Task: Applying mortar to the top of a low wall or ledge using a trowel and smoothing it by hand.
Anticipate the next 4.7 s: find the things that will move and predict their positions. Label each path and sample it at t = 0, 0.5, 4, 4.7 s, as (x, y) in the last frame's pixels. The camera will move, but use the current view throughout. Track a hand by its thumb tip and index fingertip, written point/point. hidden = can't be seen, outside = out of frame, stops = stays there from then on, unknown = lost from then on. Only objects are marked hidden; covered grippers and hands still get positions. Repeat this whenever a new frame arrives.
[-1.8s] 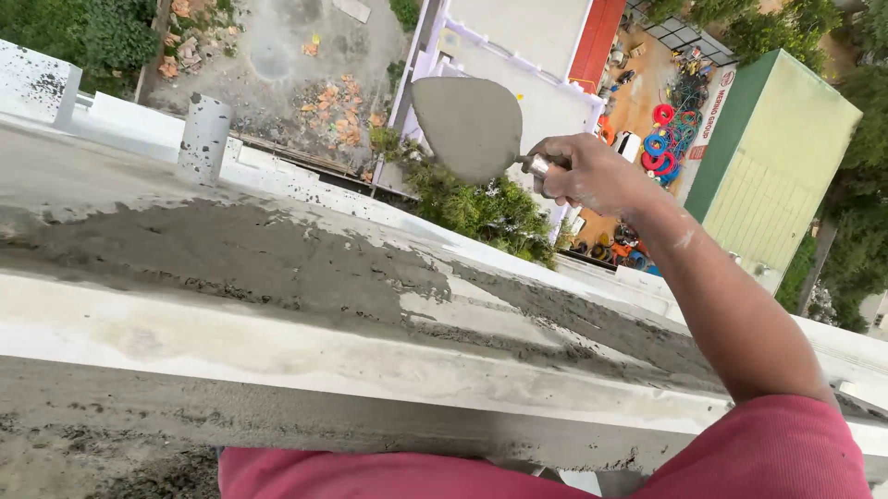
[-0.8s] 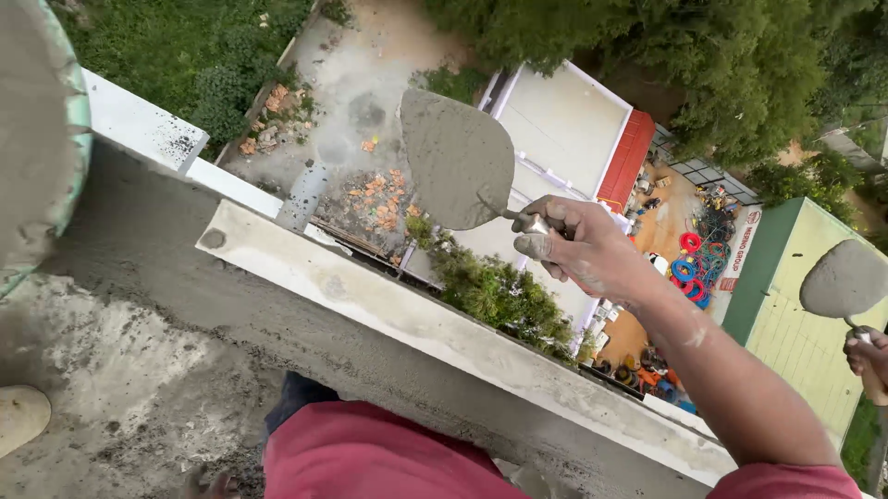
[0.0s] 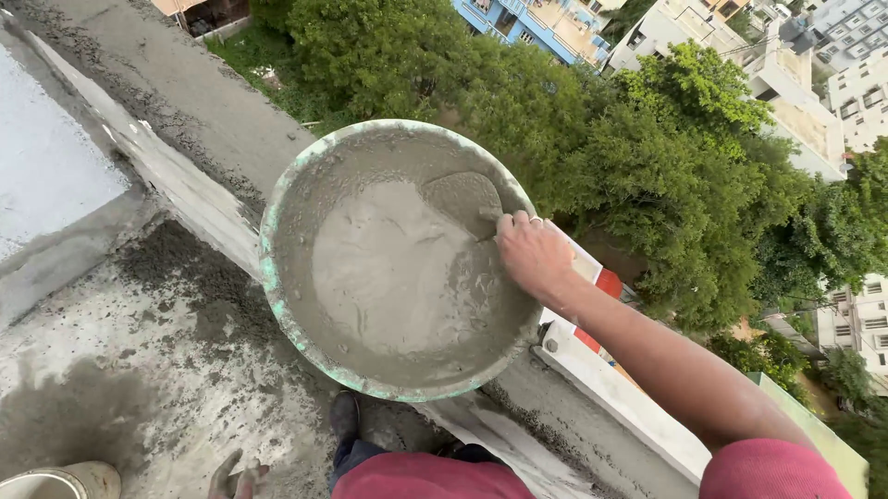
metal trowel with orange handle: (472, 207) (436, 299) (647, 242) (410, 162)
left hand: (258, 460)/(243, 446) (358, 395)/(327, 357) outside (372, 386)/(314, 356)
right hand: (509, 243)/(515, 234) (433, 322)/(446, 319) (717, 296)/(702, 277) (443, 182)/(458, 170)

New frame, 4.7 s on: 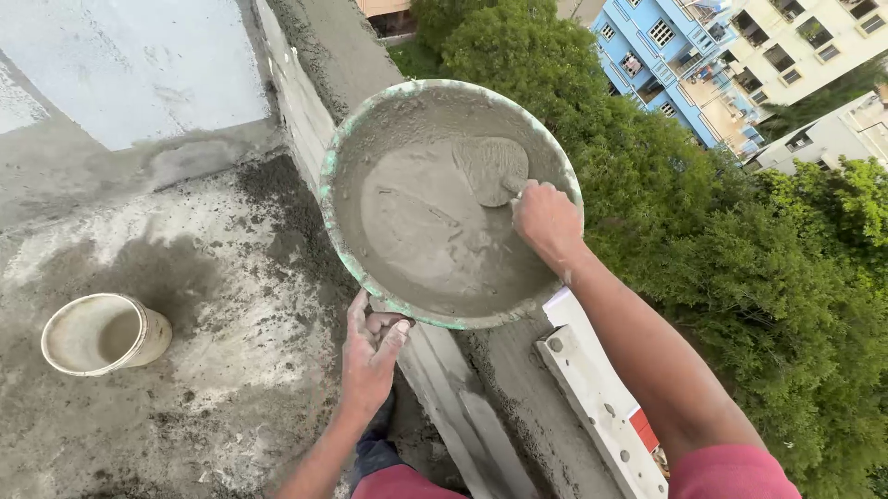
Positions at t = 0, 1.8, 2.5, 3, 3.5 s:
metal trowel with orange handle: (497, 175) (704, 377) outside (728, 239) (540, 170)
right hand: (517, 198)/(534, 194) (748, 422)/(744, 411) outside (786, 316)/(774, 298) (568, 205)/(578, 204)

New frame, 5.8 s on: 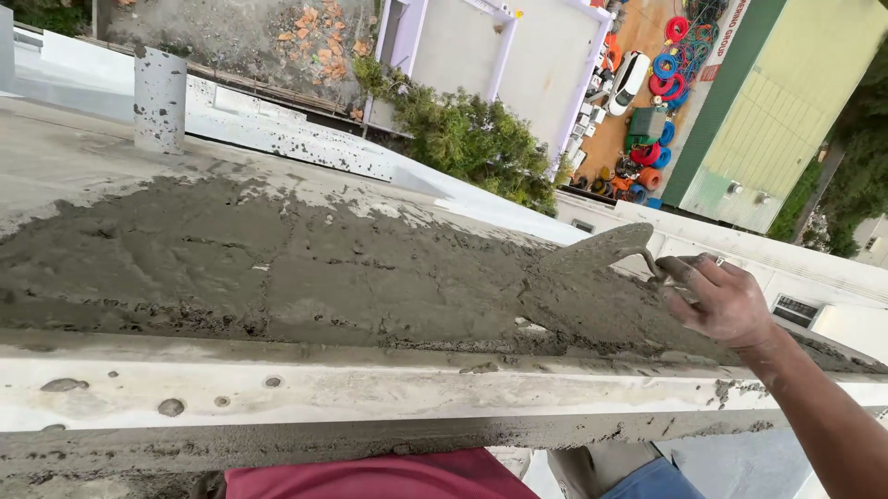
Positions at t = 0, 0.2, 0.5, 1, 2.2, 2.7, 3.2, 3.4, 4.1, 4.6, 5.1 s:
metal trowel with orange handle: (610, 252) (503, 191) (287, 118) outside (444, 257) (794, 76) (649, 300) (691, 206) (538, 171) (100, 174) hidden
right hand: (655, 286)/(656, 265) (562, 243)/(565, 208) (417, 207)/(426, 172) outside (578, 338)/(568, 291) (811, 157)/(827, 153) (785, 350)/(792, 350) (777, 277)/(787, 269) (612, 234)/(616, 206) (323, 335)/(294, 308) outside

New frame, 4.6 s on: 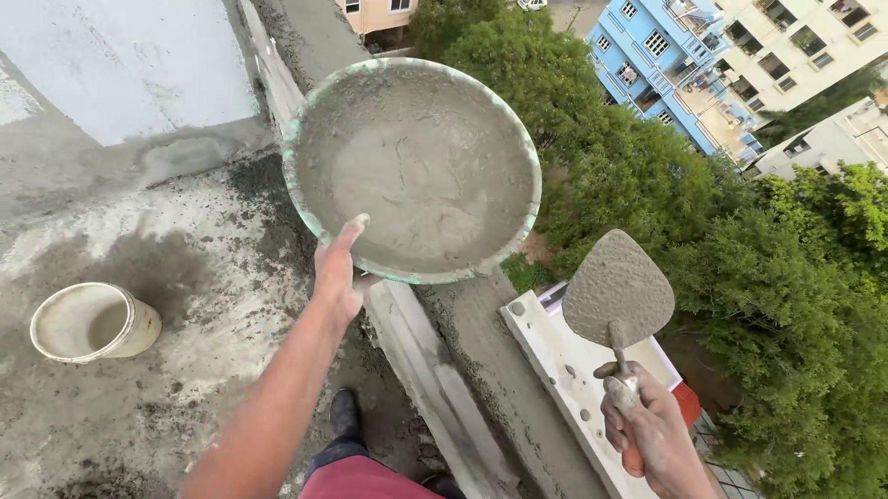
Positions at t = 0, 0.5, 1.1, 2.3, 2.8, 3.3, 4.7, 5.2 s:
metal trowel with orange handle: (619, 308) (519, 166) (360, 193) (576, 192) (509, 230) (505, 207) (569, 189) (487, 292)
green plastic mortar basin: (412, 169) (382, 169) (328, 228) hidden hidden (230, 261) hidden hidden
left hand: (361, 222)/(351, 219) (317, 260)/(313, 243) (309, 327)/(271, 301) unknown
right hand: (613, 397)/(600, 382) (532, 242)/(539, 231) (388, 229)/(384, 223) (579, 234)/(565, 228) (522, 290)/(524, 273) (531, 265)/(510, 254) (568, 236)/(559, 230) (526, 345)/(525, 326)

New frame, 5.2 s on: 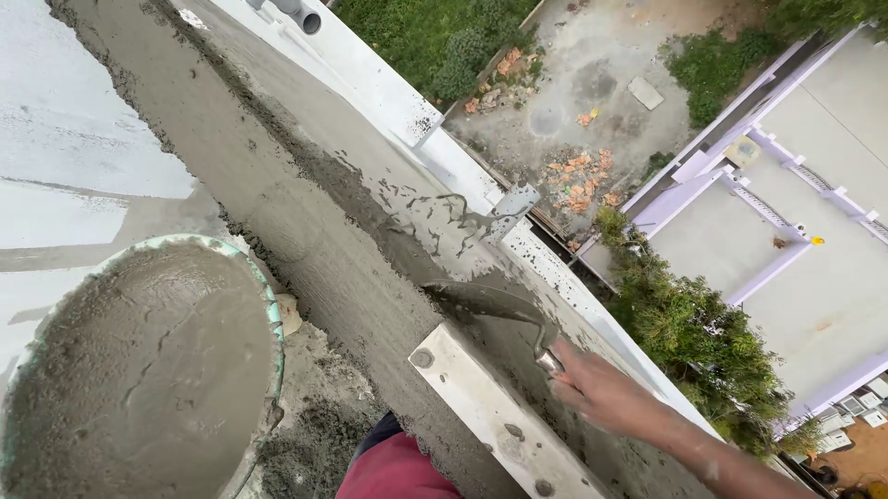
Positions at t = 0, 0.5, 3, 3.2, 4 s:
metal trowel with orange handle: (499, 308) (433, 240) (545, 174) (442, 195) (255, 333)
green plastic mortar basin: hidden hidden hidden (201, 377) (180, 345)
right hand: (559, 374)/(560, 341) (487, 326)/(475, 298) (563, 280)/(569, 263) (500, 290)/(476, 268) (285, 355)/(299, 347)

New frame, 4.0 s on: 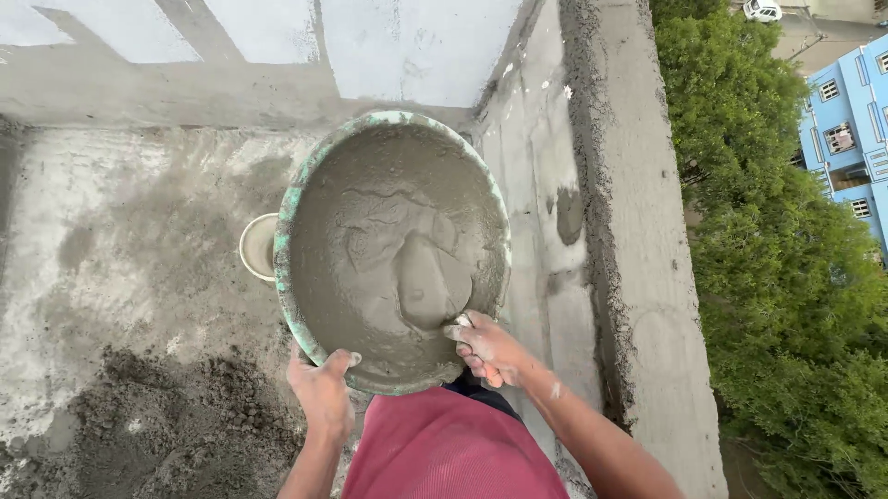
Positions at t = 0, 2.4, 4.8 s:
metal trowel with orange handle: (436, 291) (624, 268) outside
right hand: (449, 330)/(459, 332) (631, 342)/(621, 333) (828, 289)/(845, 284)

